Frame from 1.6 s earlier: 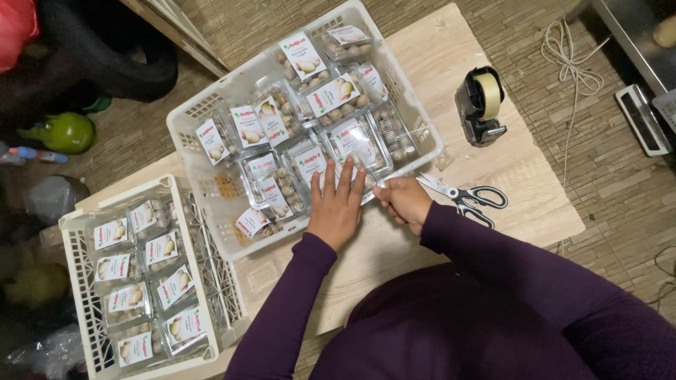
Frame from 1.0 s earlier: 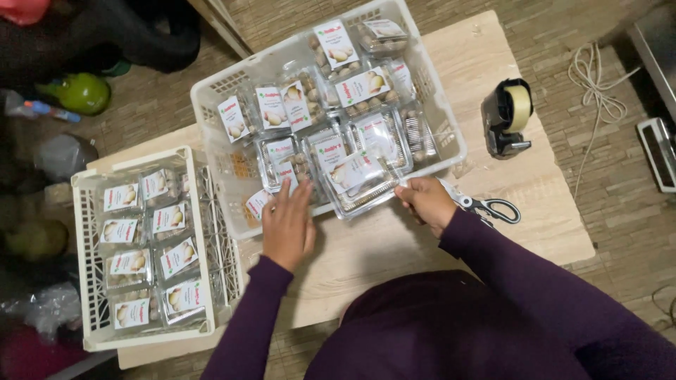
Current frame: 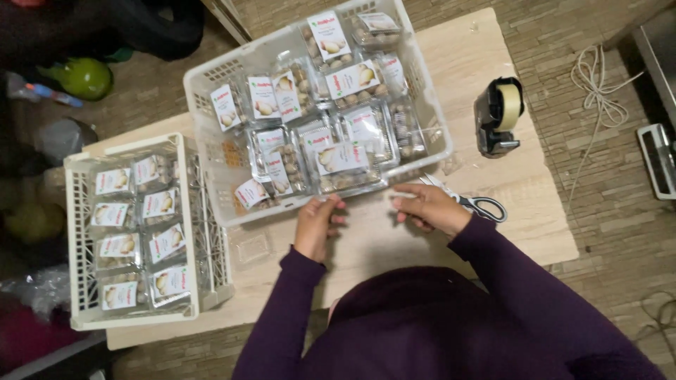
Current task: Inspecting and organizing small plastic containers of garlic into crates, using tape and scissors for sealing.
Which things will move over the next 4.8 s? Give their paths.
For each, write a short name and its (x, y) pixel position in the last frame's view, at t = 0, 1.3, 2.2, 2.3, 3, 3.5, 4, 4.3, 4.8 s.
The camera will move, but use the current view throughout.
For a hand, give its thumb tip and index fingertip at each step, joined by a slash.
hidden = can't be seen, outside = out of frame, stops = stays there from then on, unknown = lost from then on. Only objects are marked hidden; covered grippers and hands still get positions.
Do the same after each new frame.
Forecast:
strip of clear tape: hidden (526, 161) (526, 173) (526, 173) (520, 176) (514, 192) (489, 194) (435, 218) (386, 190)
left hand: (335, 196)/(339, 201) (513, 155)/(508, 145) (517, 154)/(510, 144) (517, 154)/(510, 144) (522, 159)/(516, 158) (510, 178)/(505, 175) (472, 176)/(459, 168) (415, 209)/(408, 200) (368, 169)/(365, 165)
right hand: (395, 203)/(393, 191) (534, 172)/(532, 176) (535, 195)/(532, 200) (533, 196)/(531, 200) (526, 193)/(524, 195) (526, 208)/(521, 208) (503, 210)/(499, 204) (455, 225)/(453, 218) (404, 204)/(412, 172)

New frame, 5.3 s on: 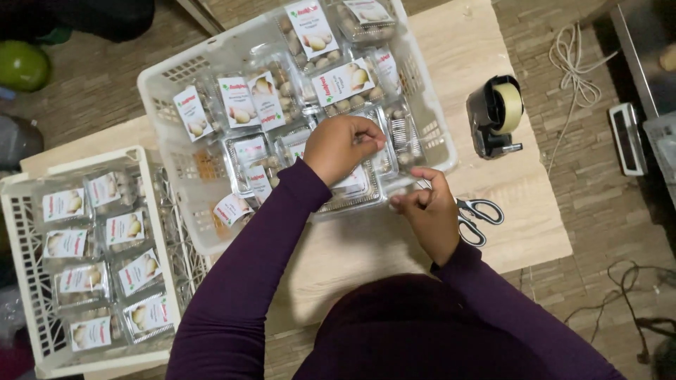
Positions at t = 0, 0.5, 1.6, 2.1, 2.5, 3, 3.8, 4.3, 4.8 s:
clear labeled garlic container: (348, 184) (348, 184) (348, 184) (337, 197) (339, 203) (343, 203) (346, 205) stops
strip of clear tape: (388, 172) (383, 170) (381, 171) (371, 181) (376, 182) (355, 170) (337, 169) (345, 173) (342, 173)
left hand: (379, 144)/(383, 143) (374, 144)/(377, 143) (370, 149)/(374, 148) (361, 155)/(357, 126) (358, 159)/(354, 129) (320, 161)/(299, 149) (315, 168)/(288, 156) (331, 172)/(300, 153) (330, 171)/(301, 158)
right hand: (390, 199)/(411, 173) (386, 195)/(406, 168) (384, 197)/(398, 176) (376, 208)/(389, 182) (393, 205)/(400, 185) (389, 174)/(388, 171) (359, 166)/(347, 142) (359, 165)/(343, 144) (352, 165)/(352, 162)

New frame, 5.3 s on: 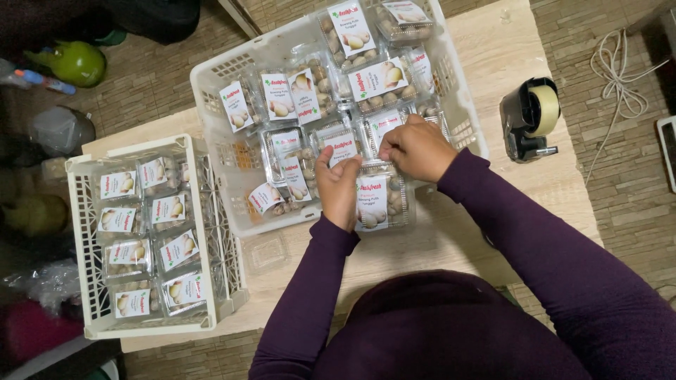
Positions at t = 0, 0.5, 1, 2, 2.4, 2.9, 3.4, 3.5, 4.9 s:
clear labeled garlic container: (380, 197) (381, 198) (383, 200) (393, 169) stops
strip of clear tape: hidden hidden hidden hidden hidden hidden hidden (563, 152) (563, 182)
left hand: (357, 160)/(330, 150) (368, 154)/(371, 149) (368, 162)/(351, 172) (343, 153)/(335, 166) (387, 161)/(396, 156) (553, 172)/(533, 152) (554, 160)/(546, 153) (551, 161)/(542, 153) (563, 169)/(559, 168)
right hand: (387, 155)/(390, 159) (386, 153)/(393, 157) (387, 158)/(396, 161) (511, 105)/(509, 97) (573, 152)/(574, 147) (531, 135)/(532, 138) (548, 142)/(545, 144) (573, 154)/(566, 159) (562, 198)/(558, 199)

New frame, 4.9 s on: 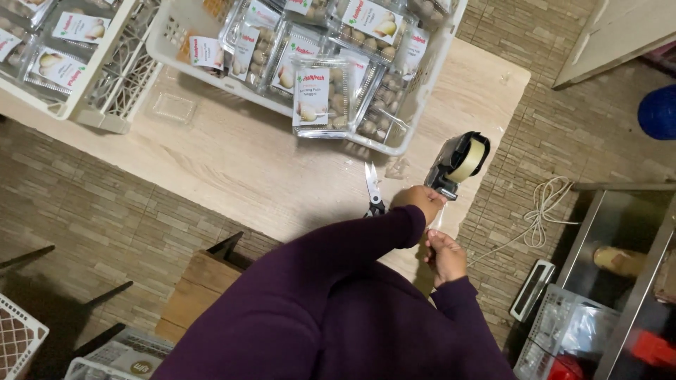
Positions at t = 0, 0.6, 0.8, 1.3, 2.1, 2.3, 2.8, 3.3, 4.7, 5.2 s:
strip of clear tape: (437, 218) (416, 207) (387, 197) (313, 178) (318, 160) (323, 145) (324, 137) (323, 136) (325, 137) (335, 140)
left hand: (443, 204)/(442, 204) (409, 189)/(407, 182) (375, 176)/(367, 165) (289, 159)/(287, 157) (287, 152)/(276, 140) (291, 143)/(275, 129) (294, 138)/(276, 125) (292, 138)/(275, 124) (291, 119)/(289, 86) (318, 153)/(343, 104)
right hand: (430, 233)/(426, 232) (417, 224)/(422, 212) (397, 209)/(404, 193) (333, 191)/(333, 189) (342, 166)/(358, 142) (354, 148)/(365, 127) (356, 137)/(369, 112) (353, 138)/(366, 116) (348, 127)/(347, 135) (353, 127)/(353, 136)

